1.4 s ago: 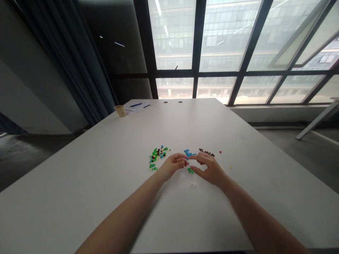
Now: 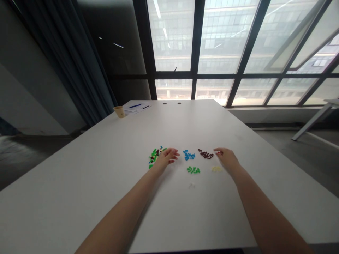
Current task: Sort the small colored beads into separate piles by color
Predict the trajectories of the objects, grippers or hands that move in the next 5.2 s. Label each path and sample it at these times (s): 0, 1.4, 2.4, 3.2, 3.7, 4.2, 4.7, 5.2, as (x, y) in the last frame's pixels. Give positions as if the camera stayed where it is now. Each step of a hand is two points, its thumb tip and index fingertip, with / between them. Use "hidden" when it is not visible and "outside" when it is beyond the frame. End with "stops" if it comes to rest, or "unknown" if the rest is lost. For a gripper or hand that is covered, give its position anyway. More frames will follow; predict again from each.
small green bead: hidden (172, 150) (189, 159) (199, 167) (198, 169) (198, 169) (198, 169) hidden
small pale yellow bead: hidden hidden hidden hidden hidden hidden (172, 154) (182, 156)
left hand: (175, 149)/(176, 151) (171, 150)/(173, 149) (188, 161)/(187, 159) (169, 152)/(169, 151) (165, 153)/(168, 148) (167, 154)/(168, 155) (172, 152)/(172, 152) (182, 156)/(181, 153)
right hand: (217, 152)/(214, 150) (209, 149)/(210, 154) (193, 161)/(190, 158) (200, 167)/(198, 167) (200, 161)/(200, 161) stops

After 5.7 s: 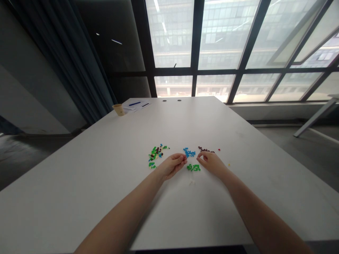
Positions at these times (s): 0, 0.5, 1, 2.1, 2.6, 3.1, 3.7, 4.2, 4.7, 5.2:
small pale yellow bead: (184, 157) (183, 158) (182, 161) (200, 155) (213, 161) hidden hidden hidden hidden hidden
small pale yellow bead: hidden hidden hidden hidden hidden hidden hidden (179, 151) (186, 161) (186, 162)
left hand: (184, 156)/(185, 157) (184, 160)/(186, 154) (181, 164)/(185, 161) (183, 156)/(187, 157) (180, 154)/(181, 154) (162, 149)/(165, 144) (165, 151)/(168, 152) (178, 155)/(179, 150) (184, 164)/(186, 161) (184, 163)/(181, 159)
right hand: (198, 158)/(198, 160) (198, 159)/(198, 160) (198, 159)/(198, 161) (200, 156)/(199, 158) (215, 161)/(213, 163) (217, 156)/(211, 157) (209, 154)/(209, 157) (204, 155)/(202, 158) (198, 157)/(194, 157) (190, 165)/(187, 165)

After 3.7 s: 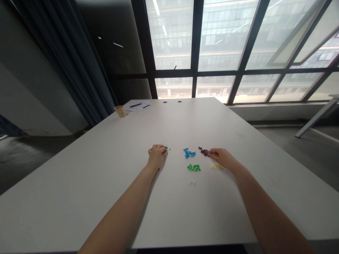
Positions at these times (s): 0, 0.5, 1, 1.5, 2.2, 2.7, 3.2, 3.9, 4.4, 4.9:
small pale yellow bead: hidden (179, 151) (186, 161) (186, 162) (213, 163) hidden hidden hidden hidden hidden
small white bead: hidden hidden hidden hidden hidden hidden hidden hidden (175, 153) (186, 157)
left hand: (166, 151)/(168, 152) (178, 155)/(179, 150) (184, 164)/(186, 161) (184, 163)/(181, 159) (184, 160)/(185, 154) (172, 150)/(174, 146) (165, 147)/(166, 143) (167, 154)/(168, 154) (174, 153)/(176, 152) (185, 159)/(186, 151)
right hand: (209, 154)/(209, 157) (204, 155)/(202, 158) (198, 157)/(194, 157) (190, 165)/(186, 165) (215, 162)/(213, 163) (214, 161)/(211, 162) (214, 163)/(213, 163) (213, 158)/(216, 164) (208, 156)/(212, 163) (198, 157)/(199, 162)

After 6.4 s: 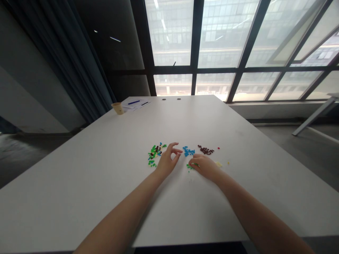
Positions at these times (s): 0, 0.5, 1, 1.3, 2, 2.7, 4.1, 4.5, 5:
small green bead: (165, 145) (165, 145) (165, 145) (165, 145) (164, 148) (182, 153) (202, 164) hidden hidden
left hand: (180, 154)/(179, 145) (179, 153)/(178, 145) (167, 147)/(167, 141) (162, 149)/(165, 146) (164, 151)/(166, 152) (180, 155)/(183, 154) (166, 152)/(168, 147) stops
right hand: (191, 166)/(189, 168) (191, 169)/(189, 171) (192, 165)/(190, 168) (196, 157)/(194, 158) (197, 156)/(194, 157) (191, 159)/(189, 157) (203, 163)/(202, 164) (203, 165)/(201, 164) (203, 162)/(200, 164)

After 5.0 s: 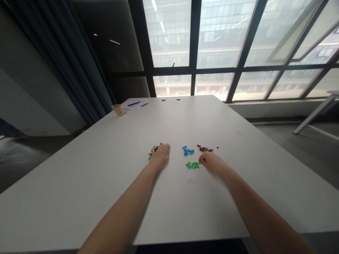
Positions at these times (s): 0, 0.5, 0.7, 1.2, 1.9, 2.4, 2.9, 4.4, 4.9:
small green bead: hidden hidden hidden hidden (183, 153) (187, 158) (187, 158) (199, 164) (197, 164)
left hand: (165, 154)/(170, 146) (165, 150)/(167, 149) (165, 150)/(167, 150) (165, 151)/(167, 151) (183, 155)/(185, 152) (186, 159)/(185, 156) (186, 158)/(187, 157) (156, 147)/(160, 145) (164, 151)/(166, 151)
right hand: (202, 161)/(199, 163) (204, 163)/(201, 165) (203, 166)/(199, 167) (202, 162)/(199, 164) (192, 158)/(188, 155) (189, 158)/(188, 159) (188, 159)/(187, 156) (200, 164)/(199, 165) (199, 156)/(198, 157)

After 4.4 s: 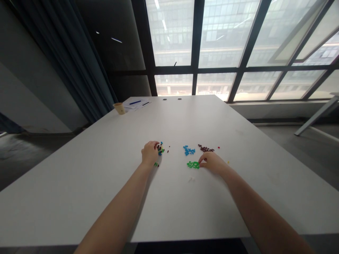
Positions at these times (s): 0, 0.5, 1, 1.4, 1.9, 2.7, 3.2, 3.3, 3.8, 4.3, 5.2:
small brown bead: hidden hidden (184, 153) (186, 154) (188, 157) (214, 151) hidden hidden hidden hidden hidden
small brown bead: (168, 151) (168, 151) (168, 151) (168, 151) (168, 151) (168, 151) (168, 151) (169, 152) (181, 150) (185, 155) (211, 148)
left hand: (157, 146)/(160, 144) (164, 150)/(166, 150) (183, 155)/(178, 145) (185, 155)/(179, 146) (187, 158)/(183, 148) (168, 144)/(165, 138) (168, 151)/(167, 151) (169, 152)/(169, 153) (180, 152)/(183, 150) (184, 158)/(186, 151) (182, 156)/(185, 150)
right hand: (201, 164)/(199, 164) (200, 155)/(199, 157) (194, 156)/(192, 158) (193, 156)/(191, 156) (191, 158)/(188, 157) (214, 152)/(213, 152) (211, 149)/(214, 151) (210, 148)/(212, 151) (197, 152)/(197, 154) (192, 156)/(191, 156) (211, 147)/(210, 148)

